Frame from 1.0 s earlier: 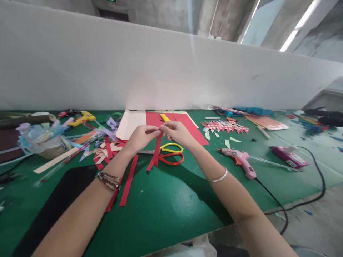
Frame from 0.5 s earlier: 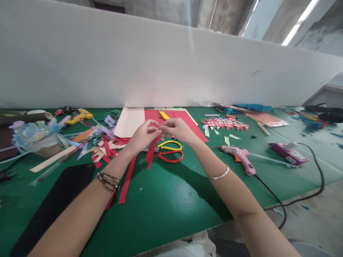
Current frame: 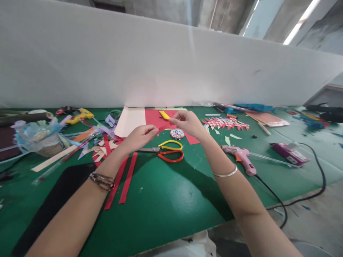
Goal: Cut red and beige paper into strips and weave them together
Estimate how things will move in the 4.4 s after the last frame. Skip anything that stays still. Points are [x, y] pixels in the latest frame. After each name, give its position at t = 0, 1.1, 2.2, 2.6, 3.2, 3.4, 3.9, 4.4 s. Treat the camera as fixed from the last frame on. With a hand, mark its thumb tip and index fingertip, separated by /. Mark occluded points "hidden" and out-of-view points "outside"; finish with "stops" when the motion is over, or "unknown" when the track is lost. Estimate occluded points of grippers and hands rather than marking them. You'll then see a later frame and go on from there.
red paper strip: [163, 126] [159, 134] [156, 130] [156, 131] [156, 124] [157, 122] [155, 119] [144, 135]
left hand: [161, 130]/[156, 138] [156, 135]/[152, 137] [157, 133]/[157, 135] [156, 132]/[157, 137] [144, 124]/[145, 129] [142, 123]/[144, 128] [138, 121]/[139, 126] [149, 125]/[152, 124]
right hand: [172, 120]/[172, 123] [166, 133]/[166, 134] [160, 131]/[165, 136] [160, 131]/[166, 136] [172, 125]/[174, 130] [176, 121]/[176, 125] [176, 116]/[177, 120] [167, 126]/[170, 131]

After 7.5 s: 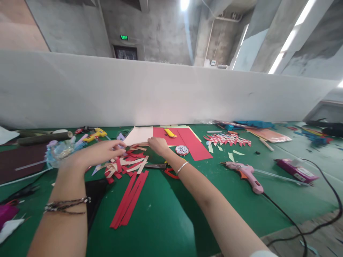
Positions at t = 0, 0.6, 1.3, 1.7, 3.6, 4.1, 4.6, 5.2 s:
beige paper sheet: [139, 136] [152, 131] [149, 164] [153, 164] [155, 177] [128, 148] [151, 170] [157, 153]
left hand: [125, 149]/[125, 148] [145, 140]/[136, 111] [156, 144]/[154, 151] [156, 142]/[152, 149] unknown
right hand: [151, 142]/[150, 144] [170, 132]/[169, 138] [164, 136]/[162, 142] [169, 137]/[170, 144] [162, 156]/[144, 144] [163, 148]/[163, 144] [151, 164]/[151, 156] [163, 132]/[169, 144]

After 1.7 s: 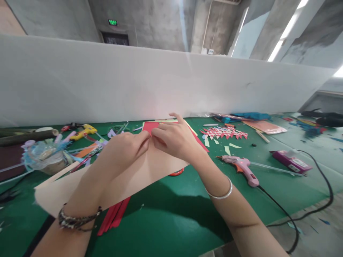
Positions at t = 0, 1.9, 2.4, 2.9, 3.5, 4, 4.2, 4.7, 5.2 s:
beige paper sheet: [131, 171] [133, 187] [101, 151] [117, 186] [138, 156] [139, 204] [147, 201] [144, 201] [142, 202]
right hand: [159, 134]/[161, 142] [153, 155]/[131, 143] [152, 146]/[153, 141] [136, 167]/[139, 157] [149, 130]/[157, 143] [147, 130]/[155, 140] [155, 127]/[163, 136] [153, 130]/[159, 140] [150, 133]/[155, 141]

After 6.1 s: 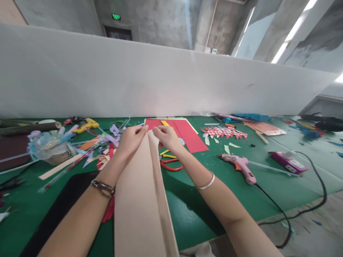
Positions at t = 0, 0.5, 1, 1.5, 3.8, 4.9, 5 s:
beige paper sheet: [139, 190] [144, 188] [151, 184] [153, 178] [146, 151] [146, 149] [145, 147]
beige paper strip: hidden [165, 182] [174, 174] [174, 163] [168, 148] [168, 139] [168, 138]
left hand: [147, 127]/[143, 137] [141, 124]/[133, 134] [140, 124]/[131, 134] unknown
right hand: [154, 128]/[160, 136] [156, 124]/[159, 133] [158, 128]/[167, 135] [161, 123]/[170, 132] [167, 124]/[172, 133] [168, 118]/[175, 128] [167, 118]/[176, 128]

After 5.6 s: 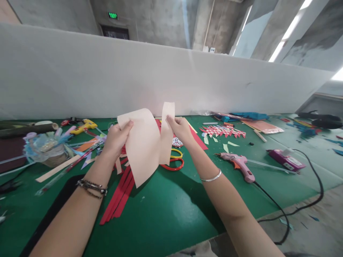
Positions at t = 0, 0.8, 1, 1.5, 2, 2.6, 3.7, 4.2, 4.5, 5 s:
beige paper sheet: [142, 145] [142, 140] [142, 140] [139, 138] [142, 134] [142, 134] [132, 124] [143, 110] [145, 108] [157, 128]
beige paper strip: [167, 134] [164, 136] [165, 140] [163, 134] [165, 131] [166, 131] [176, 118] [175, 121] [174, 111] [166, 137]
left hand: [133, 121]/[133, 127] [138, 125]/[138, 129] [134, 119]/[135, 128] [128, 117]/[129, 130] [134, 119]/[136, 126] [134, 119]/[133, 125] [128, 121]/[127, 118] [140, 106]/[140, 106] [147, 111]/[148, 112] [161, 119]/[166, 120]
right hand: [167, 116]/[174, 128] [165, 118]/[167, 126] [164, 117]/[172, 128] [167, 114]/[174, 127] [164, 119]/[172, 129] [166, 115]/[173, 128] [176, 110]/[179, 123] [175, 117]/[176, 122] [179, 117]/[172, 112] [177, 135]/[176, 141]

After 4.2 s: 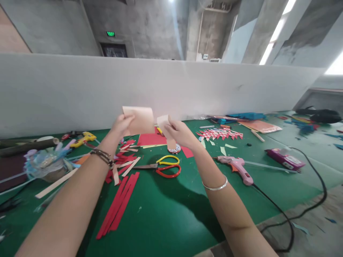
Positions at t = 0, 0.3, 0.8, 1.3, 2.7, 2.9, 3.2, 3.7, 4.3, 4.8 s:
beige paper sheet: [139, 120] [142, 118] [152, 137] [146, 139] stops
beige paper strip: [167, 129] [165, 121] [159, 146] [163, 149] [157, 199] [157, 199] [156, 200] [160, 213] [164, 190] [158, 188]
left hand: [135, 117]/[135, 116] [142, 120]/[144, 122] [154, 129]/[159, 128] [149, 156]/[150, 161] [156, 194]/[149, 210] [146, 199]/[134, 215] [146, 204]/[134, 221] [157, 205]/[153, 215] [118, 185]/[120, 177] [141, 190]/[138, 194]
right hand: [167, 126]/[167, 130] [170, 126]/[163, 121] [169, 143]/[169, 149] [176, 143]/[164, 146] [166, 193]/[170, 197] [186, 184]/[188, 190] [196, 170]/[193, 173] [163, 207]/[170, 210] [183, 187]/[186, 194] [175, 194]/[176, 189]

